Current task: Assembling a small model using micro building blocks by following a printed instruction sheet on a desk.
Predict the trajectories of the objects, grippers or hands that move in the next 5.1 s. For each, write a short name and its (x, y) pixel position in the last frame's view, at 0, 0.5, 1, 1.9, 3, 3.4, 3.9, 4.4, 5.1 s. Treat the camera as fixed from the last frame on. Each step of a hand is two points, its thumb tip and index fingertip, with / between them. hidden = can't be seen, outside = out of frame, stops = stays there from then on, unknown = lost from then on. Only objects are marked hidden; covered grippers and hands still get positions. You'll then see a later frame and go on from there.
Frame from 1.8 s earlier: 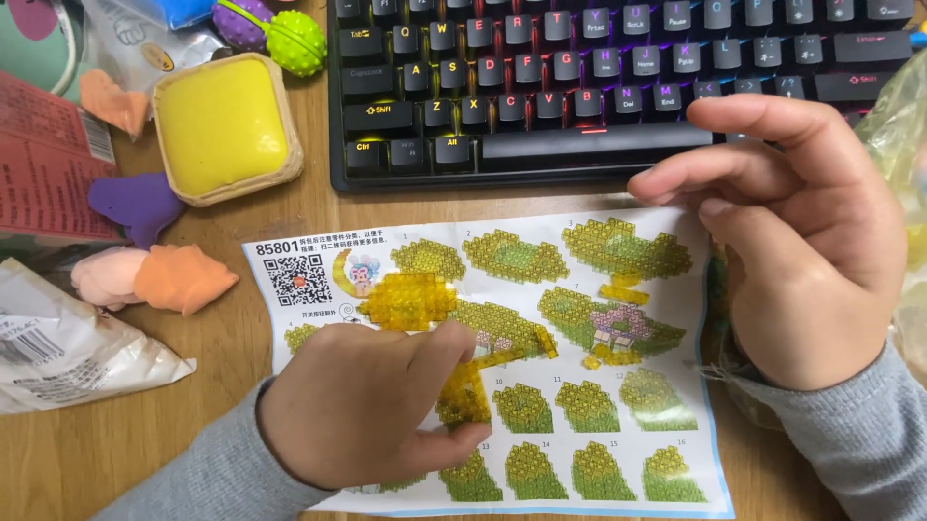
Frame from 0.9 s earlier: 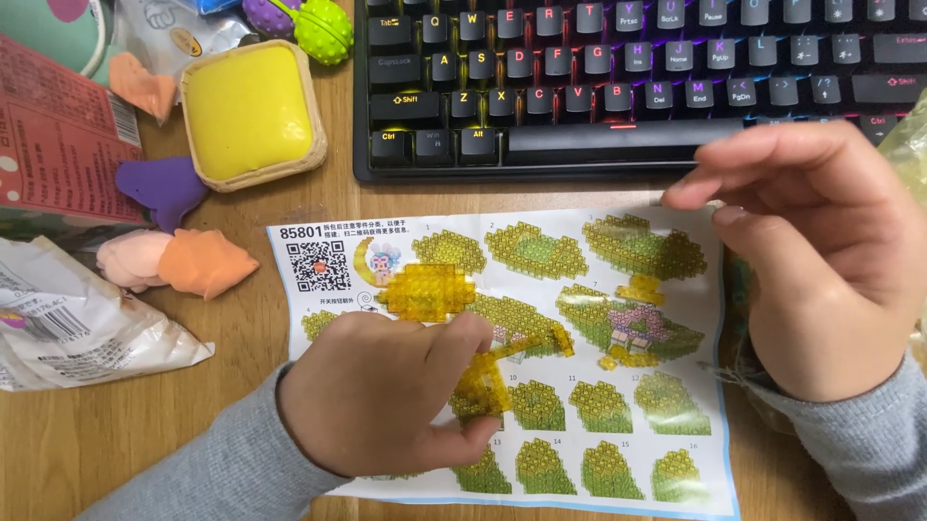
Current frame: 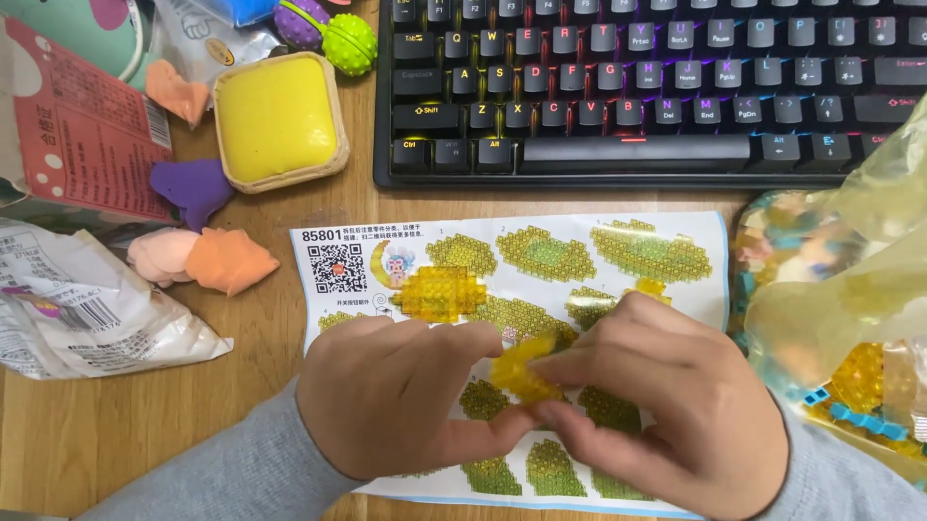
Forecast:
yellow block assembly with a long thin arm: (524, 370) (562, 420) (549, 361) (550, 363) (551, 366) (552, 365) (553, 361) stops
left hand: (540, 406)/(487, 342) (514, 400)/(522, 391) (521, 388)/(490, 388) (518, 383)/(507, 382) (519, 388)/(507, 377) (521, 388)/(518, 364) (523, 387)/(514, 368) (526, 390)/(522, 363) (523, 394)/(523, 367)
right hand: (546, 412)/(540, 374) (584, 417)/(581, 408) (571, 408)/(570, 318) (571, 386)/(583, 335) (571, 387)/(585, 341) (571, 387)/(585, 341) (569, 382)/(586, 335) stops

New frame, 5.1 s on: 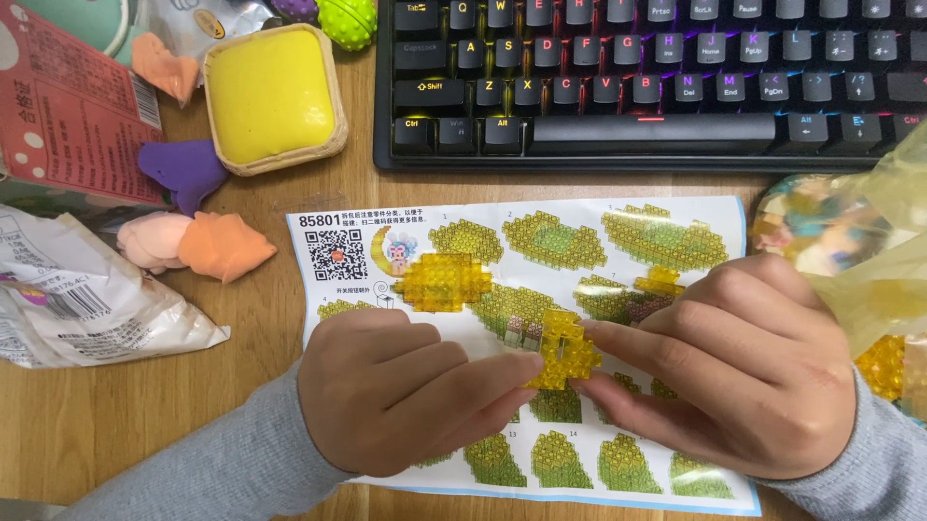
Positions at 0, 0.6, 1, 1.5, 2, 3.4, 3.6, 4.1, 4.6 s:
yellow block assembly with a long thin arm: (562, 352) (562, 351) (561, 355) (552, 352) (552, 347) (556, 335) stops
left hand: (527, 388)/(527, 360) (528, 387)/(524, 360) (525, 387)/(521, 363) (520, 374)/(511, 365) (520, 370)/(510, 367) (527, 364)/(516, 354) (530, 362)/(515, 356) (524, 361)/(513, 350) (520, 353)/(512, 348)
right hand: (578, 377)/(593, 324) (578, 374)/(592, 329) (576, 375)/(597, 333) (575, 366)/(580, 307) (598, 304)/(628, 267) (587, 342)/(600, 318) stops

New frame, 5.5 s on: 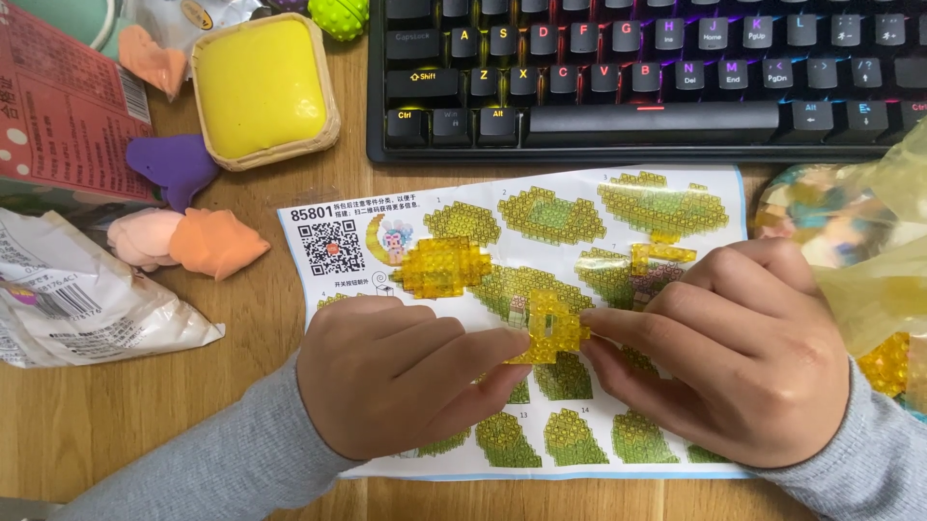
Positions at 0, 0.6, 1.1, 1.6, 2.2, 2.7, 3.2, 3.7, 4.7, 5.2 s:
right hand: (584, 336)/(599, 313) (590, 329)/(580, 248) (581, 329)/(561, 249) (573, 323)/(551, 244) (572, 323)/(551, 249) (566, 314)/(550, 250) (554, 311)/(545, 248) (547, 313)/(537, 247) (640, 464)/(561, 376) (616, 432)/(546, 367)

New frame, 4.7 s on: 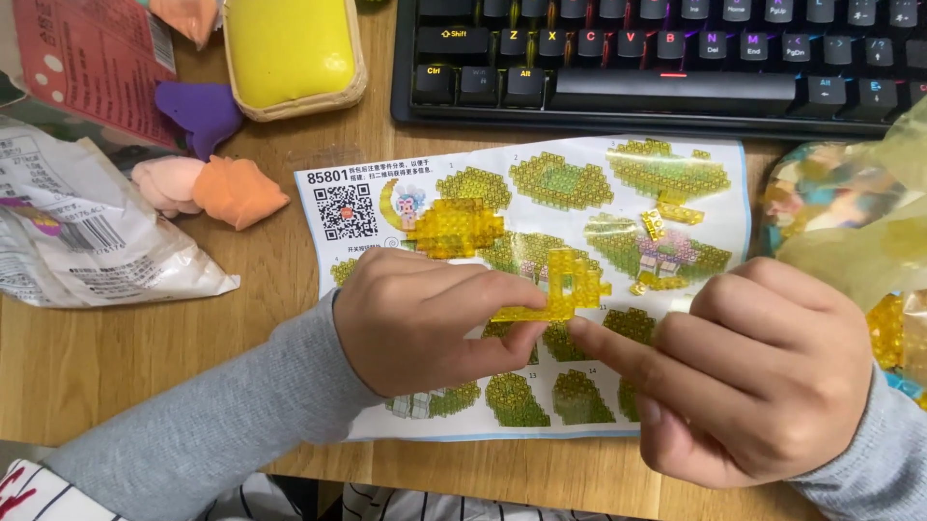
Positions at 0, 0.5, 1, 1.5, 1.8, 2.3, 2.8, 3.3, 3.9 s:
left hand: (536, 313)/(531, 308) (534, 313)/(526, 306) (532, 310)/(526, 311) (538, 316)/(527, 311) (547, 327)/(524, 313) (545, 321)/(535, 300) (540, 336)/(473, 340) (530, 335)/(512, 320) (529, 333)/(503, 323)
right hand: (652, 397)/(575, 322) (627, 372)/(560, 315) (617, 381)/(550, 320) (599, 388)/(536, 318) (593, 391)/(526, 321) (637, 342)/(588, 293) (601, 338)/(561, 285) (624, 341)/(591, 282) (608, 342)/(618, 280)

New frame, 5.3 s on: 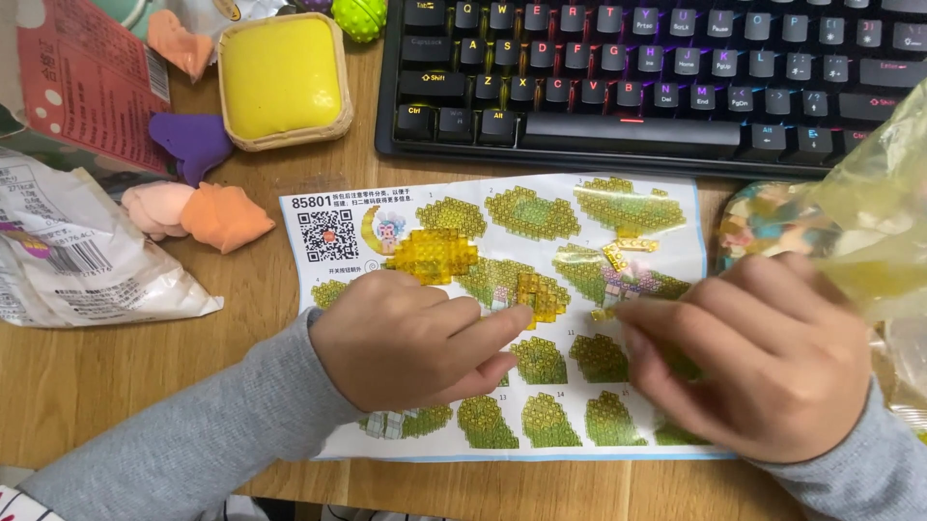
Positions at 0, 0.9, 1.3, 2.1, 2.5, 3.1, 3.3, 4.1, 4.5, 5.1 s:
yellow block assembly with a long thin arm: (537, 300) (537, 300) (537, 300) (537, 300) (537, 300) (538, 307) (539, 313) (547, 307) (552, 304) (556, 303)
small translucent yellow brick: (614, 256) (600, 281) (586, 349) (608, 296) (617, 272) stops
left hand: (511, 351)/(515, 314) (512, 338)/(522, 322) (508, 336)/(551, 337) (524, 333)/(517, 334) (515, 339)/(513, 264) (518, 335)/(517, 277) (526, 343)/(519, 282) (512, 316)/(487, 330) (511, 315)/(496, 322) (520, 321)/(504, 315)
right hand: (630, 324)/(632, 309) (604, 294)/(627, 280) (636, 372)/(613, 339) (603, 304)/(642, 290) (614, 280)/(653, 277) (579, 330)/(595, 300) (576, 325)/(583, 300) (585, 318)/(593, 302) (587, 312)/(595, 294) (597, 309)/(601, 294)

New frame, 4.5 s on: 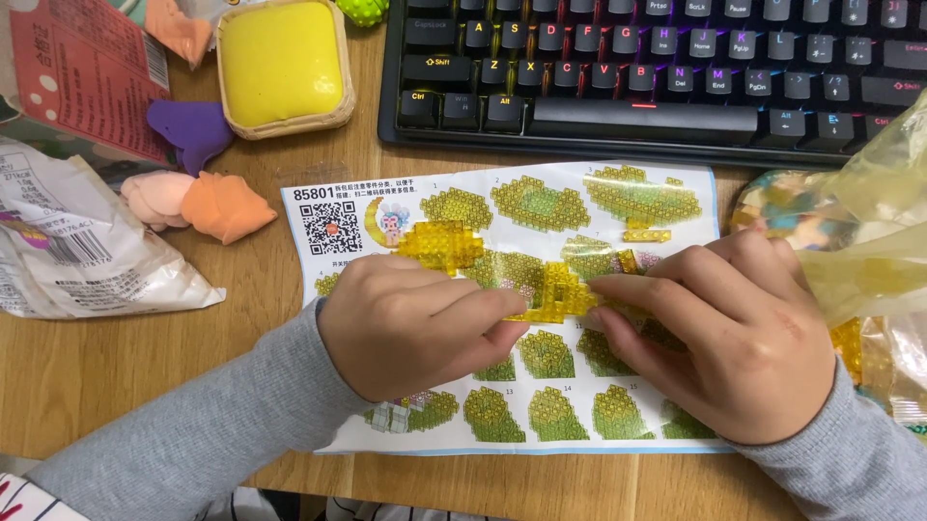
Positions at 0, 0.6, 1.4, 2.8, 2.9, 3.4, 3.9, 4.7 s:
left hand: (517, 307)/(503, 313) (527, 313)/(510, 307) (521, 309)/(509, 306) (500, 294)/(493, 301) (499, 293)/(494, 300) (502, 299)/(495, 300) (504, 300)/(491, 303) (505, 308)/(493, 301)
right hand: (595, 304)/(604, 285) (606, 300)/(611, 285) (605, 303)/(608, 290) (597, 298)/(617, 279) (596, 299)/(613, 276) (584, 314)/(575, 251) (546, 328)/(542, 235) (528, 319)/(523, 229)

